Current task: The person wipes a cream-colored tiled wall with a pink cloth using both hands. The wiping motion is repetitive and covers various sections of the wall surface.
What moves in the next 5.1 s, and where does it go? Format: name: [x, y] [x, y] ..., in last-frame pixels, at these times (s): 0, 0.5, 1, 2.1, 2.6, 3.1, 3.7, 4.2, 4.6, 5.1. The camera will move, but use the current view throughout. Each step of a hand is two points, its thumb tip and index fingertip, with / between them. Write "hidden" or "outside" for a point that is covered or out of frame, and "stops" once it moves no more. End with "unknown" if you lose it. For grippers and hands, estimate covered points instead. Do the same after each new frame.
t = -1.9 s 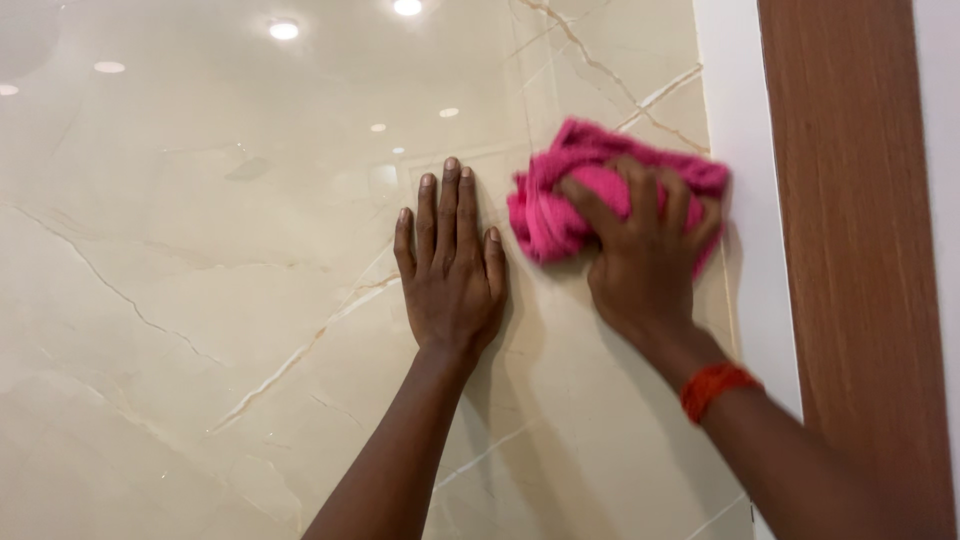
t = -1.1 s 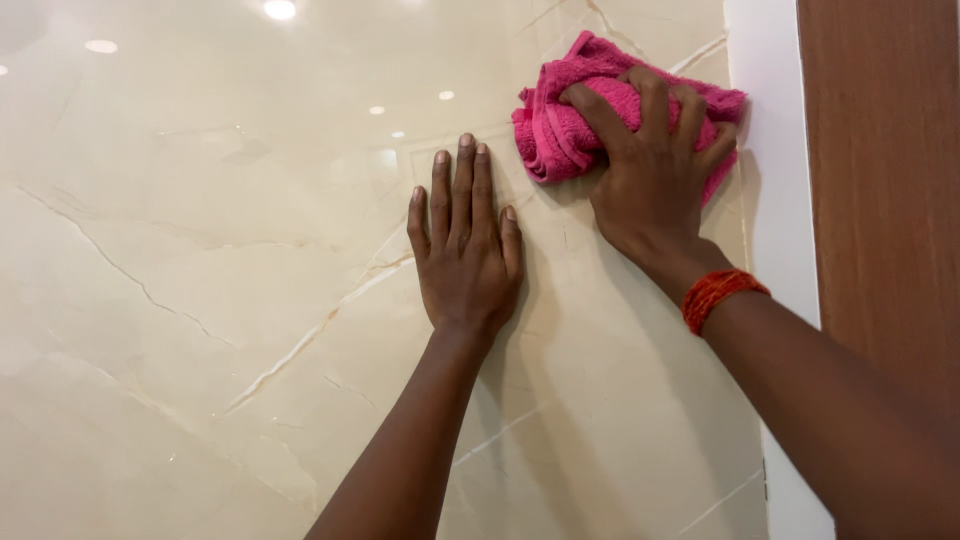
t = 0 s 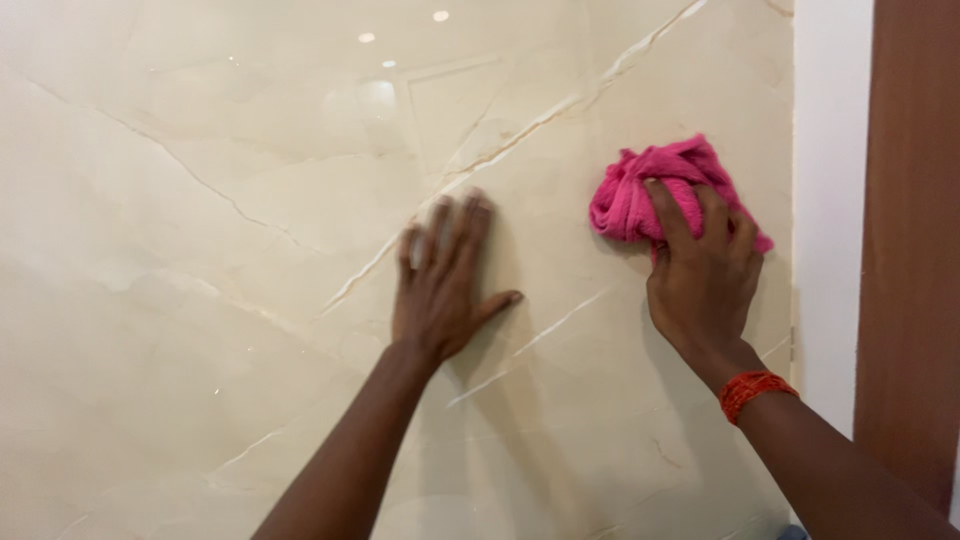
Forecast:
pink cloth: [675, 195] [542, 301] [548, 183] [441, 257] [463, 132] [411, 264] [393, 152] [352, 340] [339, 152] [316, 281]
left hand: [519, 298]/[476, 203] [479, 346]/[434, 202] [473, 346]/[430, 203] [382, 347]/[319, 218] [370, 359]/[313, 219] [352, 366]/[302, 234] [291, 382]/[229, 260] [287, 384]/[222, 263] [282, 390]/[221, 263] [273, 388]/[197, 278]
right hand: [660, 251]/[650, 187] [541, 342]/[524, 283] [552, 231]/[537, 166] [445, 298]/[414, 249] [475, 183]/[441, 121] [418, 302]/[373, 257] [404, 203]/[353, 146] [363, 365]/[296, 342] [353, 185]/[298, 133] [329, 314]/[271, 279]

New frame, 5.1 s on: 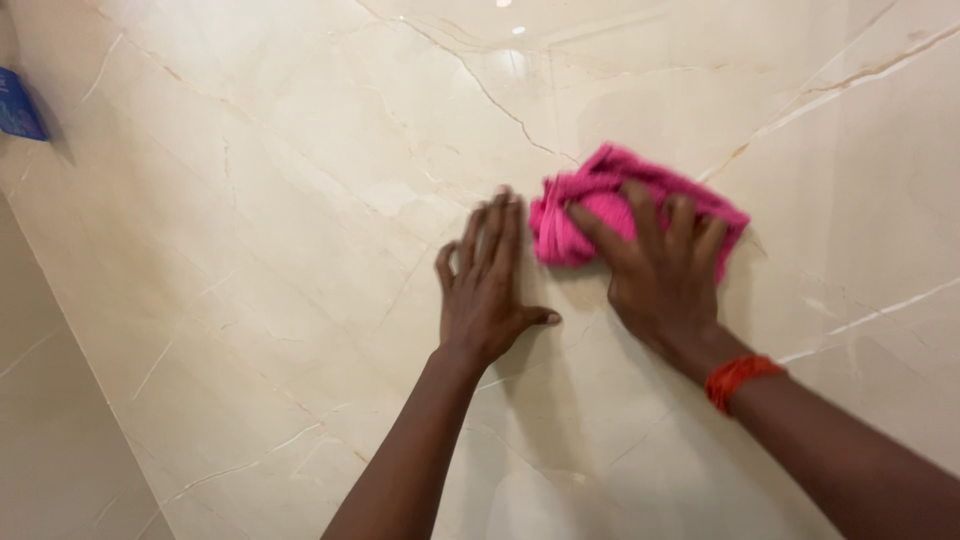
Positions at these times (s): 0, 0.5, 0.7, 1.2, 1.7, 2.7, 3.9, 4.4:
pink cloth: [633, 213] [625, 156] [620, 64] [542, 222] [522, 307] [734, 340] outside outside
left hand: [558, 328]/[505, 201] [548, 333]/[474, 206] [545, 332]/[473, 208] [483, 266]/[458, 199] [483, 362]/[452, 322] [750, 409]/[707, 413] outside [934, 451]/outside
right hand: [637, 253]/[583, 207] [607, 181]/[560, 152] [616, 106]/[567, 46] [520, 255]/[480, 221] [503, 348]/[468, 333] [753, 417]/[714, 411] outside outside

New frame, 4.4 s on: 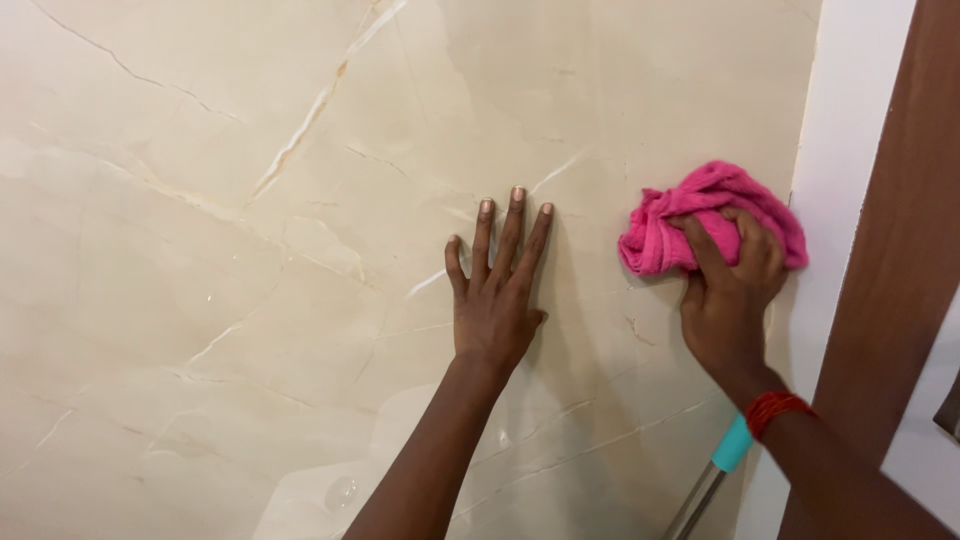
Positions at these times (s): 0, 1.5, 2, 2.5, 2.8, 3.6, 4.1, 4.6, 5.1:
pink cloth: [711, 222] [436, 333] [270, 345] [149, 348] [59, 352] [8, 400] [93, 411] [176, 403] [280, 385]
left hand: [537, 321]/[547, 208] [409, 368]/[438, 376] [250, 382]/[279, 396] [139, 392]/[167, 406] [60, 411]/[84, 419] outside [92, 473]/[95, 451] [188, 465]/[195, 442] [297, 455]/[301, 430]
right hand: [696, 272]/[679, 223] [409, 360]/[423, 308] [248, 375]/[254, 324] [128, 378]/[117, 332] [41, 381]/[26, 336] [15, 436]/outside [104, 465]/[102, 451] [194, 453]/[192, 448] [293, 442]/[288, 437]

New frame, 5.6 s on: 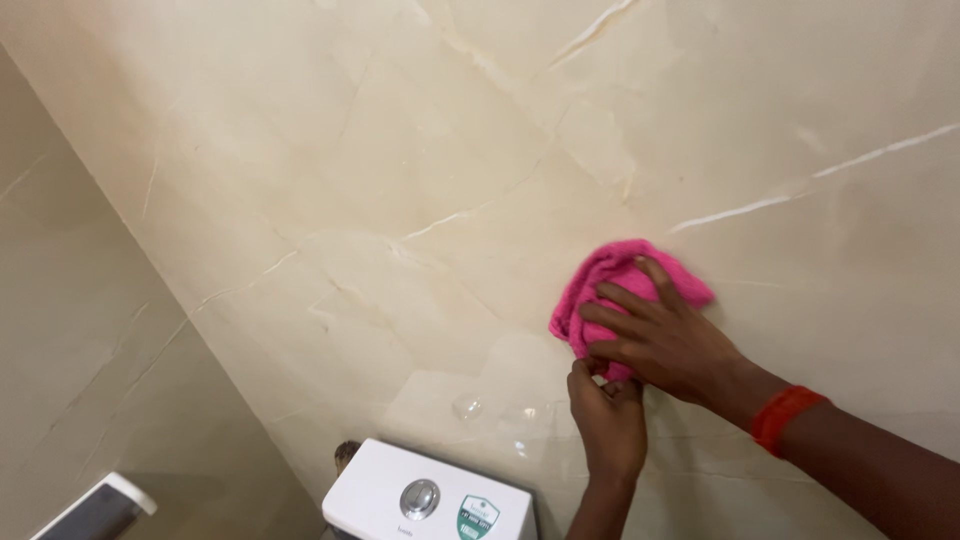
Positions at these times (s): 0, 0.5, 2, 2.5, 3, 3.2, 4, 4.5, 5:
pink cloth: [624, 300] [551, 178] outside outside outside outside outside outside outside
left hand: [628, 376]/[608, 357] [537, 248]/[507, 225] [355, 5]/outside outside outside outside outside outside outside
right hand: [626, 364]/[588, 345] [544, 236]/[494, 219] outside outside outside outside outside outside outside

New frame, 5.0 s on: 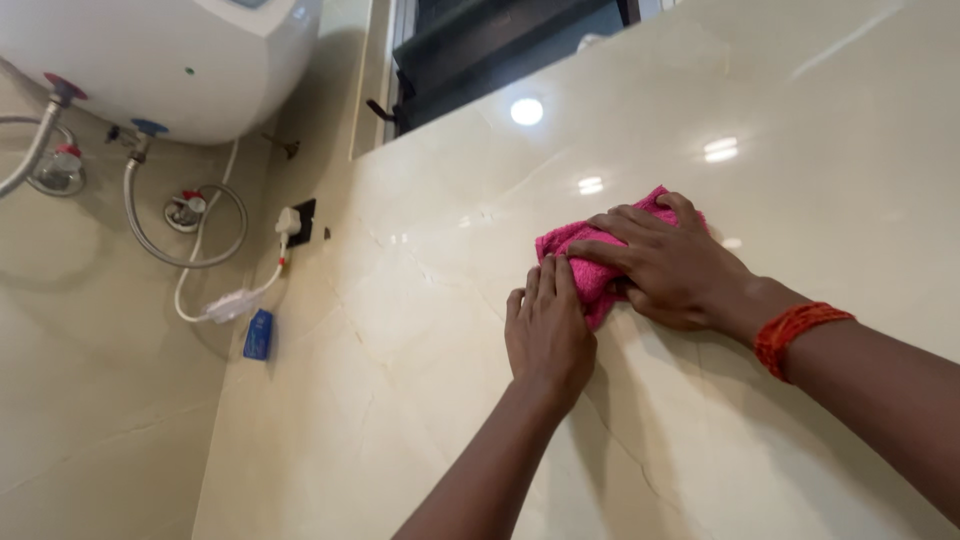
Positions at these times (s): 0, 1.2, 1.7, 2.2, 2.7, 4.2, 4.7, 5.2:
pink cloth: [615, 252] [770, 346] [884, 108] [893, 191] outside outside outside outside
left hand: [570, 318]/[557, 255] [671, 407]/[664, 316] [791, 289]/[708, 233] [792, 298]/[714, 239] [826, 292]/[755, 236] outside outside outside
right hand: [628, 284]/[565, 243] [736, 379]/[686, 313] [877, 140]/[820, 91] [890, 233]/[833, 196] outside outside outside outside

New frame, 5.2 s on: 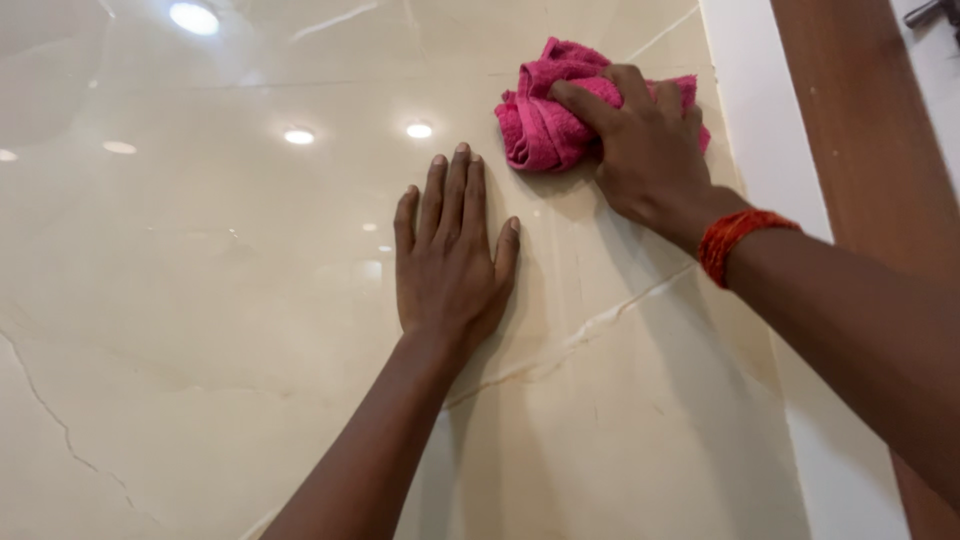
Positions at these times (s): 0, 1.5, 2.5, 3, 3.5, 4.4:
pink cloth: [593, 111] [641, 275] outside outside [694, 486] [645, 435]
left hand: [512, 222]/[471, 156] [544, 480]/[479, 278] outside/[525, 415] outside/[528, 442] outside/[527, 443] outside/[524, 451]
right hand: [606, 152]/[560, 94] [683, 327]/[618, 257] outside/[669, 529] outside outside/[660, 477] [676, 499]/[606, 421]

